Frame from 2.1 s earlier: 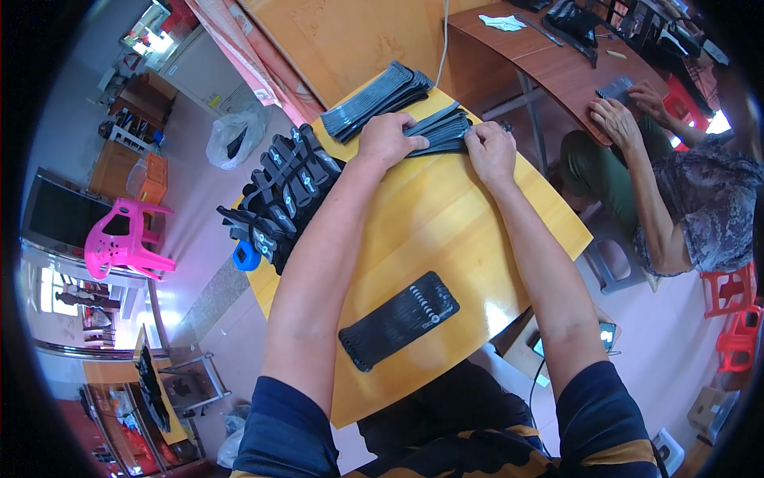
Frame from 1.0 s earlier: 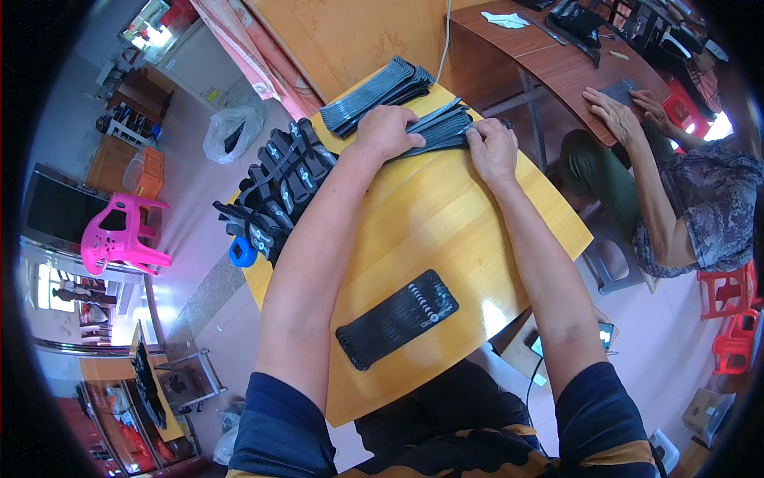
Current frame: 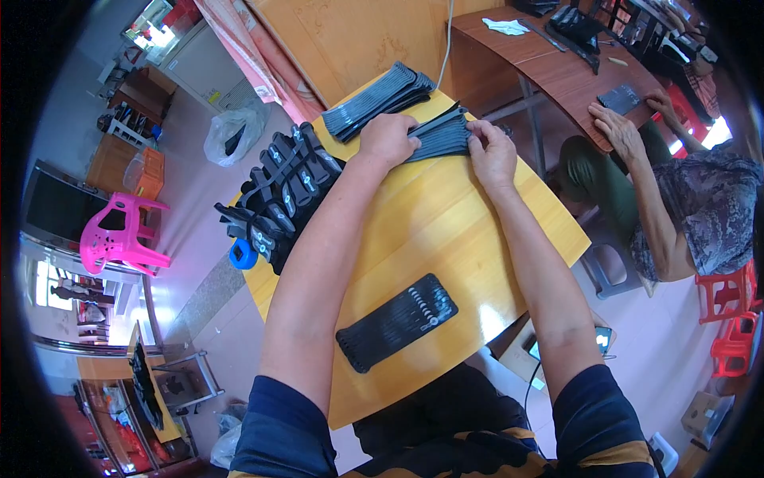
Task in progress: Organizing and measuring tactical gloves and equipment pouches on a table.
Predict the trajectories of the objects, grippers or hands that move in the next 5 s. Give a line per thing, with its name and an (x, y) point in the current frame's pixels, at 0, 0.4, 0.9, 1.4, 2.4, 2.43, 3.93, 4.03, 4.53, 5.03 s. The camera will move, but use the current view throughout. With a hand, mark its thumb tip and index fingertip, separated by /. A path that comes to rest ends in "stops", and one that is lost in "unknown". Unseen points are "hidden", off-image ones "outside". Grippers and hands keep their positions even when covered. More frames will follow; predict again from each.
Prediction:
stack of black and grey fabric panels: (437, 135) (435, 136) (435, 135) (421, 131) (416, 144) stops
black fabric panel with white print: (396, 323) (396, 323) (396, 323) (396, 323) (401, 306) (402, 304) (399, 292) (396, 293) (394, 309) (399, 298)
left hand: (418, 144)/(415, 130) (436, 145)/(414, 132) (440, 162)/(416, 136) (429, 160)/(414, 127) (374, 358)/(340, 325) (373, 357)/(338, 324) (365, 316)/(357, 311) (366, 320)/(360, 315) (372, 347)/(364, 344) (358, 333)/(349, 310)
right hand: (471, 137)/(469, 130) (471, 139)/(466, 128) (476, 135)/(476, 124) (457, 135)/(455, 126) (450, 261)/(448, 253) (448, 274)/(446, 265) (390, 312)/(389, 309) (391, 308)/(389, 307) (394, 301)/(398, 312) (365, 339)/(395, 331)

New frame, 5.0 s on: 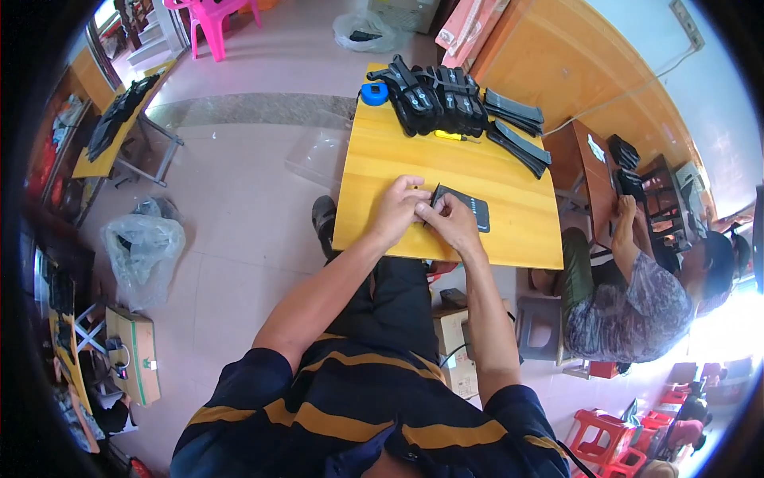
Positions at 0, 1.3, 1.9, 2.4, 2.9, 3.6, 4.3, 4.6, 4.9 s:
black fabric panel with white print: (454, 203) (453, 204) (468, 197) (467, 199) (471, 192) (464, 186) (465, 186) (489, 190) (473, 175)
left hand: (420, 196)/(422, 182) (436, 195)/(434, 165) (466, 189)/(486, 145) (467, 180)/(465, 175) (483, 178)/(482, 172) (472, 172)/(470, 166) (475, 171)/(474, 166) (494, 180)/(498, 166) (471, 218)/(461, 218)
right hand: (424, 202)/(436, 218) (474, 221)/(476, 223) (475, 211)/(476, 205) (496, 219)/(492, 214) (475, 228)/(486, 214) (482, 229)/(484, 223) (482, 212)/(485, 213) (482, 203)/(484, 216) (479, 201)/(481, 217)

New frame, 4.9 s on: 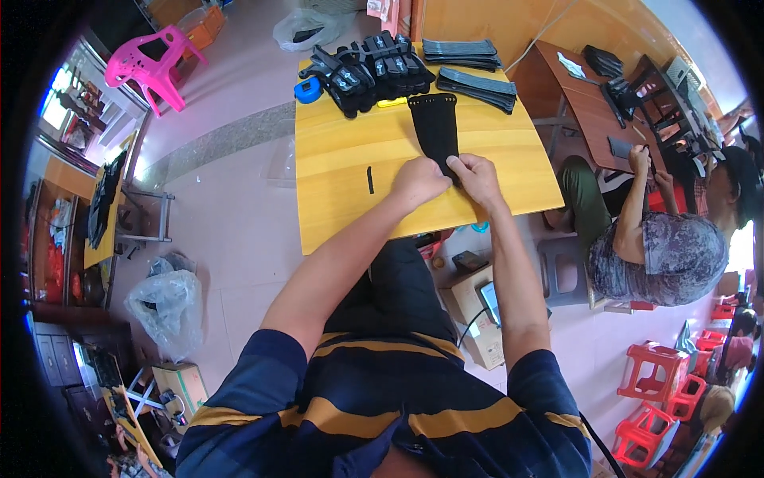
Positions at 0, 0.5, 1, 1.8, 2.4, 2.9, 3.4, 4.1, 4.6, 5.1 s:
black fabric panel with white print: (436, 134) (436, 133) (433, 133) (416, 145) (493, 56) (490, 92) (507, 89) (481, 133) (481, 128) (489, 130)
left hand: (444, 180)/(434, 183) (446, 181)/(438, 190) (434, 186)/(433, 181) (437, 196)/(447, 185) (441, 199)/(448, 176) (464, 237)/(461, 191) unknown
right hand: (448, 159)/(457, 175) (447, 158)/(453, 174) (447, 154)/(453, 167) (438, 164)/(447, 169) (500, 73)/(501, 85) (500, 109)/(506, 122) (525, 109)/(525, 105) (485, 147)/(487, 132) (460, 136)/(471, 123) (452, 132)/(464, 110)

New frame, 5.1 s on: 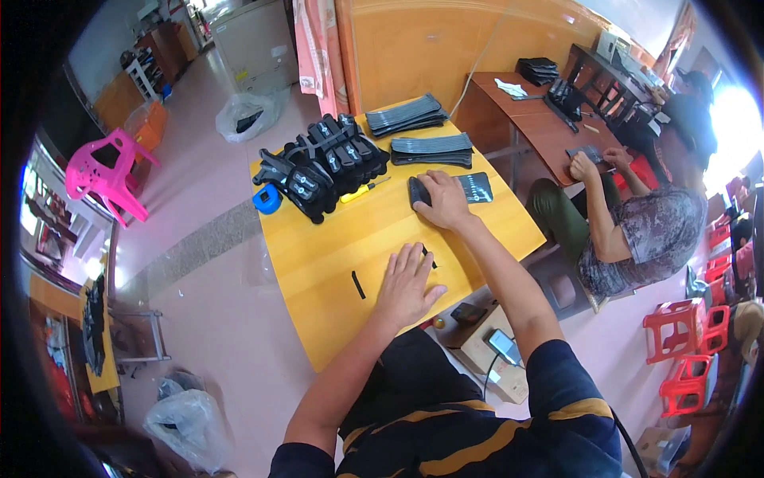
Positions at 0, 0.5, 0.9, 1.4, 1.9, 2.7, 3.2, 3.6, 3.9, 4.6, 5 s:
black fabric panel with white print: (452, 190) (453, 203) (425, 233) (418, 262) (428, 260) (438, 115) (442, 138) (439, 144) (440, 145) (438, 127) (438, 142)
left hand: (442, 288)/(428, 254) (430, 273)/(412, 237) (431, 251)/(428, 240) (395, 283)/(391, 278) (406, 273)/(403, 268) (417, 128)/(425, 112) (419, 143)/(424, 129) (417, 155)/(423, 137) (423, 160)/(421, 138) (430, 144)/(419, 120) (425, 157)/(417, 131)
right hand: (417, 203)/(423, 177) (419, 196)/(432, 181) (430, 186)/(430, 184) (465, 215)/(449, 219) (474, 220)/(453, 216) (470, 233)/(471, 233) stops

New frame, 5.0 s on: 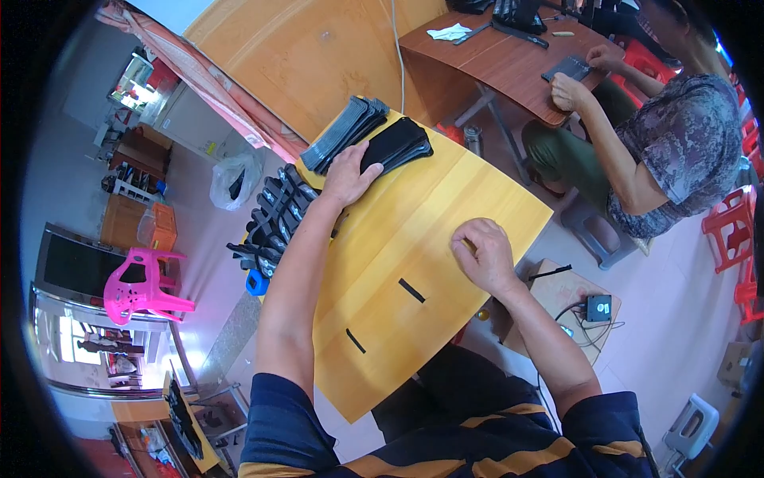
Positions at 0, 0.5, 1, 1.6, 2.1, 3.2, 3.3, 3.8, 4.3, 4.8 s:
stack of black and grey fabric panels: (395, 152) (395, 150) (395, 151) (394, 151) (394, 149) (397, 151) (403, 155) (415, 179) (400, 184) (383, 189)
left hand: (380, 167)/(363, 141) (377, 164)/(368, 145) (383, 172)/(369, 146) (384, 176)/(370, 147) (380, 163)/(369, 149) (388, 175)/(370, 152) (392, 182)/(377, 154) (401, 205)/(382, 181) (392, 211)/(371, 191) (378, 217)/(371, 205)
right hand: (459, 244)/(461, 242) (458, 245)/(460, 243) (458, 243)/(460, 242) (459, 242)/(461, 241) (459, 242)/(460, 241) (460, 244)/(461, 242) (461, 242)/(462, 241) (439, 204)/(445, 200) (430, 176)/(422, 173) (410, 183)/(403, 183)

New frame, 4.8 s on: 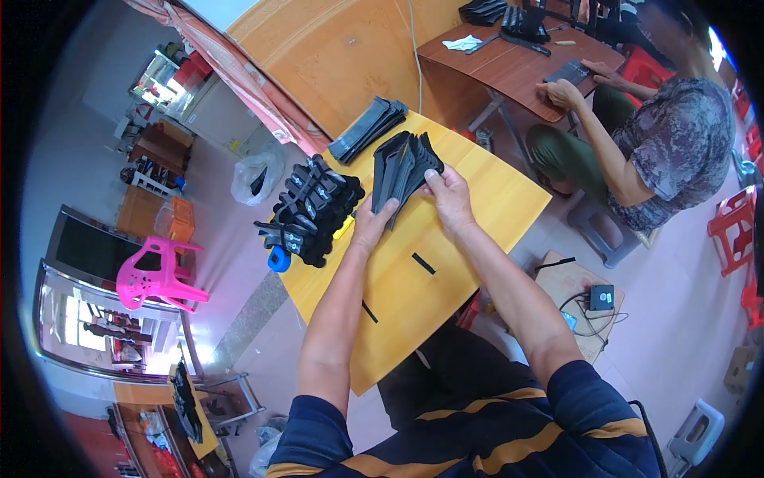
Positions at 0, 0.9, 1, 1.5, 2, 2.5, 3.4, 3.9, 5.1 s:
stack of black and grey fabric panels: (402, 173) (409, 171) (409, 170) (411, 171) (416, 173) (432, 176) (414, 154) (406, 156) (406, 156)
left hand: (397, 201)/(390, 192) (404, 200)/(393, 186) (404, 201)/(393, 186) (408, 201)/(395, 185) (413, 203)/(398, 183) (432, 207)/(403, 175) (368, 360)/(341, 339) (408, 417)/(394, 402) (419, 419)/(413, 409)
right hand: (426, 170)/(420, 170) (430, 169)/(427, 166) (431, 169)/(428, 166) (423, 169)/(430, 165) (413, 171)/(436, 161) (449, 171)/(452, 163) (437, 138)/(461, 132) (442, 175)/(458, 155) (336, 165)/(338, 159)

